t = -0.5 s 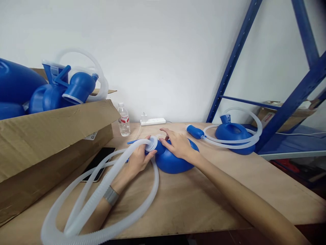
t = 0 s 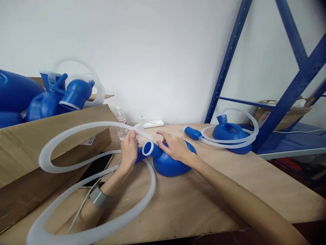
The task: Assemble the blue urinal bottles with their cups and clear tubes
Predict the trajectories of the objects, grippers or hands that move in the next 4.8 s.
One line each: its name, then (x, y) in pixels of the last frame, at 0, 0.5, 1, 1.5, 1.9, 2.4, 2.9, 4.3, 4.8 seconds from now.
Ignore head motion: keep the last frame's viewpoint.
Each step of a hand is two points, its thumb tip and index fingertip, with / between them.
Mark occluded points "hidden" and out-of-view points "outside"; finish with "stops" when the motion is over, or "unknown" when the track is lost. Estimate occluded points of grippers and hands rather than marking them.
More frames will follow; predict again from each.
blue urinal bottle: (172, 162) (177, 158) (178, 157) (177, 163) (175, 163) (175, 162) (174, 161) (183, 144) (183, 144)
blue cup with handle: (143, 153) (144, 151) (132, 153) (132, 153) (132, 153) (132, 153) (132, 153) (138, 148) (137, 147)
clear corrugated tube: (108, 224) (113, 212) (126, 211) (126, 211) (126, 211) (126, 211) (126, 211) (115, 218) (111, 217)
white plastic ring: (148, 148) (148, 148) (156, 141) (157, 146) (157, 146) (155, 146) (145, 140) (140, 173) (140, 173)
right hand: (158, 141)/(157, 132) (164, 136)/(164, 136) (166, 136)/(166, 134) (164, 140)/(166, 143) (163, 140)/(166, 144) (162, 140)/(164, 143) (163, 140)/(166, 144) (143, 150)/(143, 142) (137, 150)/(139, 138)

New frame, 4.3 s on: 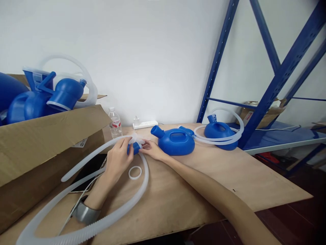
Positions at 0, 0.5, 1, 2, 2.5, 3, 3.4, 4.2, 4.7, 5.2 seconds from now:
blue cup with handle: (133, 148) (132, 148) (149, 157) (142, 145) (148, 152) (142, 147) (139, 146) (137, 145) (135, 144) (143, 152)
clear corrugated tube: (110, 220) (106, 219) (119, 227) (133, 228) (131, 231) (123, 228) (124, 229) (129, 229) (118, 229) (126, 228)
white plastic ring: (135, 172) (135, 172) (135, 172) (135, 172) (135, 172) (135, 172) (135, 172) (135, 172) (157, 136) (151, 146)
white plastic ring: hidden (139, 145) (163, 152) (154, 138) (160, 147) (156, 152) (156, 151) (149, 155) stops
translucent round lid: hidden (141, 144) (164, 151) (161, 158) (165, 165) stops
left hand: (131, 143)/(132, 137) (129, 142)/(130, 133) (152, 163)/(147, 142) (145, 150)/(134, 134) (150, 158)/(142, 140) (146, 151)/(136, 135) (142, 149)/(133, 135) (139, 147)/(130, 135) (137, 145)/(128, 134) (148, 155)/(139, 136)
right hand: (138, 150)/(137, 142) (131, 150)/(133, 138) (155, 153)/(157, 148) (160, 147)/(158, 137) (161, 146)/(163, 155) (152, 155)/(153, 160) (155, 154)/(153, 155) (136, 177)/(138, 175) (158, 136)/(157, 139) (151, 142)/(143, 139)

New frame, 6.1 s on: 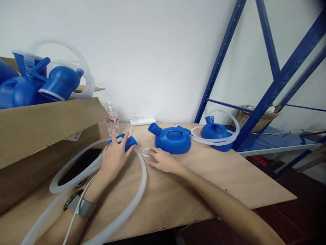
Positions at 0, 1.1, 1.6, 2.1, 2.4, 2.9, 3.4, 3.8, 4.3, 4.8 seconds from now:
blue cup with handle: (126, 143) (129, 150) stops
clear corrugated tube: (122, 218) (153, 199) stops
white plastic ring: (147, 152) (144, 123) hidden hidden hidden (149, 130) (149, 130) (151, 127) (154, 128) (155, 127)
translucent round lid: (161, 163) (161, 163) (161, 163) (161, 163) (161, 163) (161, 163) (161, 163) (161, 163) (163, 156) (135, 127)
left hand: (133, 144)/(128, 132) (147, 123)/(149, 121) (162, 131)/(155, 121) (159, 130)/(156, 122) (160, 131)/(157, 122) (148, 125)/(154, 124) (148, 125)/(153, 126) (154, 140)/(154, 140) (166, 159)/(169, 146) (140, 129)/(132, 118)
right hand: (146, 161)/(145, 152) (168, 127)/(168, 120) (170, 135)/(172, 129) (171, 135)/(172, 132) (173, 135)/(173, 133) (174, 135)/(173, 132) (173, 135)/(174, 133) (176, 133)/(176, 135) (178, 134)/(179, 135) (180, 134)/(181, 132)

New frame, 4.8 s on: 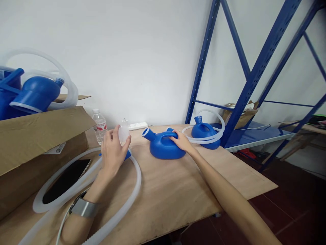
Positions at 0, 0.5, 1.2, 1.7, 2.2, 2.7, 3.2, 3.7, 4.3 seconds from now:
blue cup with handle: (125, 155) (109, 160) (133, 148) (144, 147) (144, 147) (145, 147) (146, 150) (146, 150) (149, 150)
clear corrugated tube: (120, 214) (120, 214) (128, 216) (126, 216) (132, 216) (138, 216) (138, 215) (138, 216) (137, 221)
translucent round lid: (124, 134) (131, 138) (142, 143) (153, 137) (154, 143) hidden hidden hidden hidden
left hand: (128, 136)/(120, 126) (131, 153)/(130, 147) (140, 147)/(138, 132) (142, 151)/(137, 130) (139, 154)/(141, 136) (140, 154)/(142, 137) (141, 155)/(143, 140) (141, 155)/(144, 139) (143, 152)/(145, 139)
right hand: (170, 136)/(171, 135) (138, 159)/(134, 145) (138, 144)/(139, 139) (154, 135)/(152, 130) (154, 139)/(149, 134) (153, 135)/(147, 135) (150, 140)/(148, 139) (151, 139)/(145, 137) (149, 142)/(145, 137)

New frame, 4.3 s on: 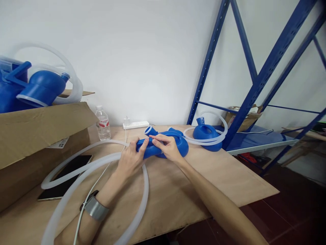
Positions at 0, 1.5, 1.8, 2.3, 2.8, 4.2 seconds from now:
blue cup with handle: (150, 149) (155, 169) (147, 156) (143, 156) stops
clear corrugated tube: (137, 220) (109, 216) (109, 212) (110, 206) (110, 193) (132, 193)
white plastic ring: hidden (168, 171) (156, 156) stops
translucent round lid: hidden (170, 172) (157, 156) stops
left hand: (144, 152)/(147, 139) (155, 177)/(158, 153) (144, 150)/(142, 143) (141, 132)/(137, 136) (139, 114)/(141, 122) (146, 125)/(148, 132)
right hand: (151, 141)/(147, 136) (165, 127)/(166, 126) (164, 128)/(165, 127) (147, 146)/(140, 143) (167, 133)/(167, 132) (165, 134)/(166, 135)

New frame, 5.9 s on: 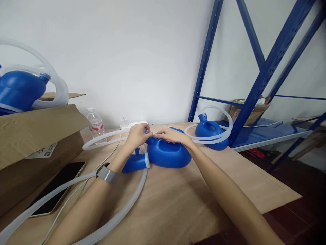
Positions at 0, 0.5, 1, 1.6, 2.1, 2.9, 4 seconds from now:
blue urinal bottle: (168, 153) (168, 154) (169, 154) (169, 154) (169, 154) (169, 154) (177, 144)
clear corrugated tube: (120, 216) (119, 215) (118, 215) (118, 217) (118, 216) (117, 216) (98, 215)
left hand: (151, 132)/(150, 132) (149, 133)/(150, 133) (151, 133)/(148, 135) (150, 132)/(148, 136) (153, 132)/(149, 137) (150, 132)/(149, 136) (132, 167)/(134, 148)
right hand: (153, 135)/(154, 139) (153, 136)/(155, 141) (154, 136)/(156, 141) (154, 137)/(155, 141) (154, 136)/(154, 138) (153, 137)/(154, 141) (167, 129)/(166, 121)

